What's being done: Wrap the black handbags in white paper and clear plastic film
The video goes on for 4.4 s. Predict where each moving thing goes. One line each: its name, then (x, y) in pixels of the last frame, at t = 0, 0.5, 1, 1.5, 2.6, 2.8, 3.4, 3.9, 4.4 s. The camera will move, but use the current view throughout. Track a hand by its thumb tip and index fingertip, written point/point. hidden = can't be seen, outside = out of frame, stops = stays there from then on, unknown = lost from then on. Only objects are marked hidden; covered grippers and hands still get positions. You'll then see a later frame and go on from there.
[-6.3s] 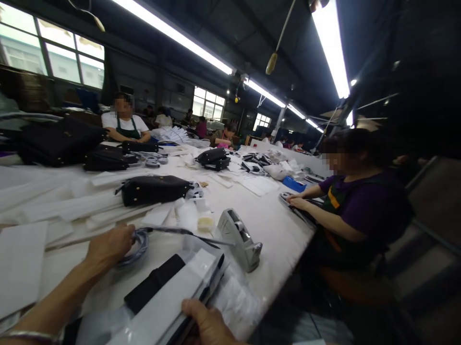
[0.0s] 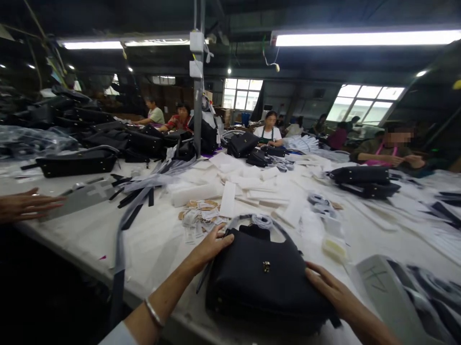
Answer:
left hand: (234, 234)/(226, 225) (248, 243)/(245, 225) (277, 308)/(285, 298) (269, 307)/(284, 291) (247, 293)/(259, 276) (262, 319)/(260, 276) (256, 290)/(263, 274) (244, 322)/(250, 275) (265, 314)/(261, 259)
right hand: (307, 265)/(300, 263) (300, 268)/(291, 259) (279, 273)/(278, 283) (291, 292)/(281, 275) (272, 267)/(279, 275) (285, 308)/(281, 272) (291, 298)/(270, 276) (258, 296)/(255, 259) (268, 292)/(262, 251)

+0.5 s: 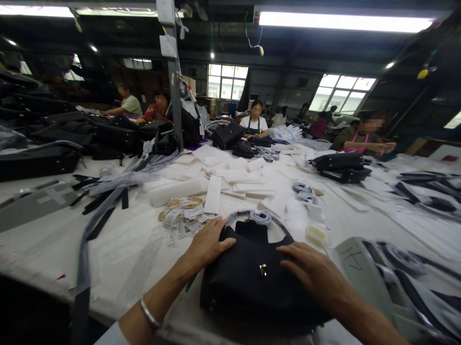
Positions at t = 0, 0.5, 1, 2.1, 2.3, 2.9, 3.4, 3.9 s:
black handbag with gold clasp: (261, 278) (260, 279) (255, 275) (251, 273) (253, 271) stops
left hand: (234, 241)/(230, 223) (263, 309)/(271, 296) (255, 308)/(270, 289) (233, 294)/(245, 275) (249, 319)/(246, 274) (243, 288)/(250, 270) (231, 323)/(236, 274) (253, 311)/(248, 255)
right hand: (285, 262)/(277, 253) (265, 270)/(265, 280) (277, 292)/(267, 273) (258, 264)/(265, 271) (271, 308)/(267, 269) (277, 291)/(256, 272) (245, 295)/(242, 256) (255, 288)/(249, 247)

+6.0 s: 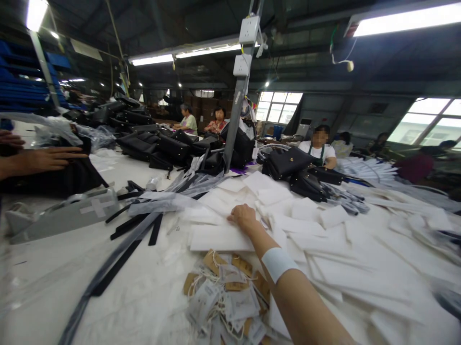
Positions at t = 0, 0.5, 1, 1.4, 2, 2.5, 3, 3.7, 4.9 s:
thin white paper sheet: hidden hidden (427, 274) outside hidden outside outside outside outside
right hand: (228, 216)/(232, 214) (266, 194)/(269, 201) unknown

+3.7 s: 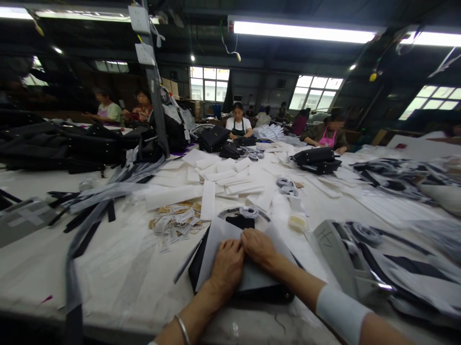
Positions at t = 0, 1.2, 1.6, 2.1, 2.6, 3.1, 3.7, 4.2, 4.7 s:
thin white paper sheet: (243, 257) (244, 266) (245, 272) stops
left hand: (238, 255)/(245, 250) (237, 239)/(232, 240) (231, 240)/(230, 234) (224, 249)/(239, 249) (230, 252)/(241, 261) (236, 258)/(247, 267) (239, 300)/(251, 277) (252, 311)/(252, 267) (250, 314)/(253, 270)

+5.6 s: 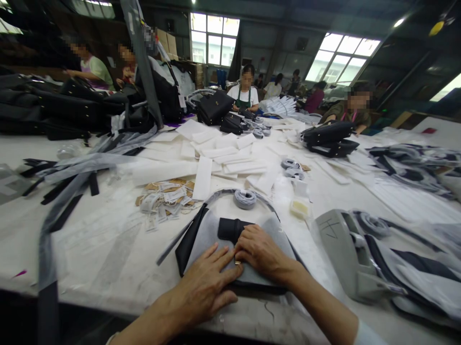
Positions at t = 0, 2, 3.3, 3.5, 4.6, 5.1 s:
left hand: (231, 298)/(245, 268) (235, 288)/(244, 278) (227, 278)/(241, 266) (229, 285)/(244, 268) unknown
right hand: (236, 255)/(237, 255) (280, 204)/(263, 189) (244, 301)/(242, 256) (246, 284)/(242, 259) unknown

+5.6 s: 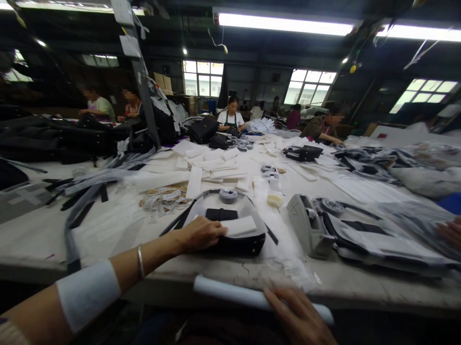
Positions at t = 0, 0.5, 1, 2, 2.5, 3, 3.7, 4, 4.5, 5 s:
black handbag with gold clasp: (222, 226) (221, 221) (219, 225) (212, 214) (203, 206) (198, 201) (195, 198) (200, 202) (218, 220) (226, 226)
white foam strip: (227, 228) (223, 225) (221, 230) (213, 214) (201, 203) (192, 198) (185, 198) (188, 198) (223, 224) (224, 226)
pale blue foam pad: (256, 299) (218, 242) (213, 245) (202, 229) (211, 217) (210, 210) (204, 203) (208, 205) (208, 236) (208, 236)
left hand: (215, 237)/(224, 234) (218, 242)/(226, 232) (220, 248)/(226, 235) (212, 223)/(222, 214) (191, 217)/(206, 205) (193, 213)/(198, 199) (190, 209)/(190, 197) (194, 210)/(195, 198) (223, 234)/(231, 227) (227, 240)/(234, 229)
right hand: (283, 314)/(268, 294) (236, 253)/(228, 251) (239, 243)/(229, 235) (225, 221)/(221, 216) (274, 200)/(274, 201) (273, 199)/(271, 198) (238, 225)/(233, 219) (231, 247)/(230, 226) (237, 210)/(232, 213) (237, 201)/(240, 202)

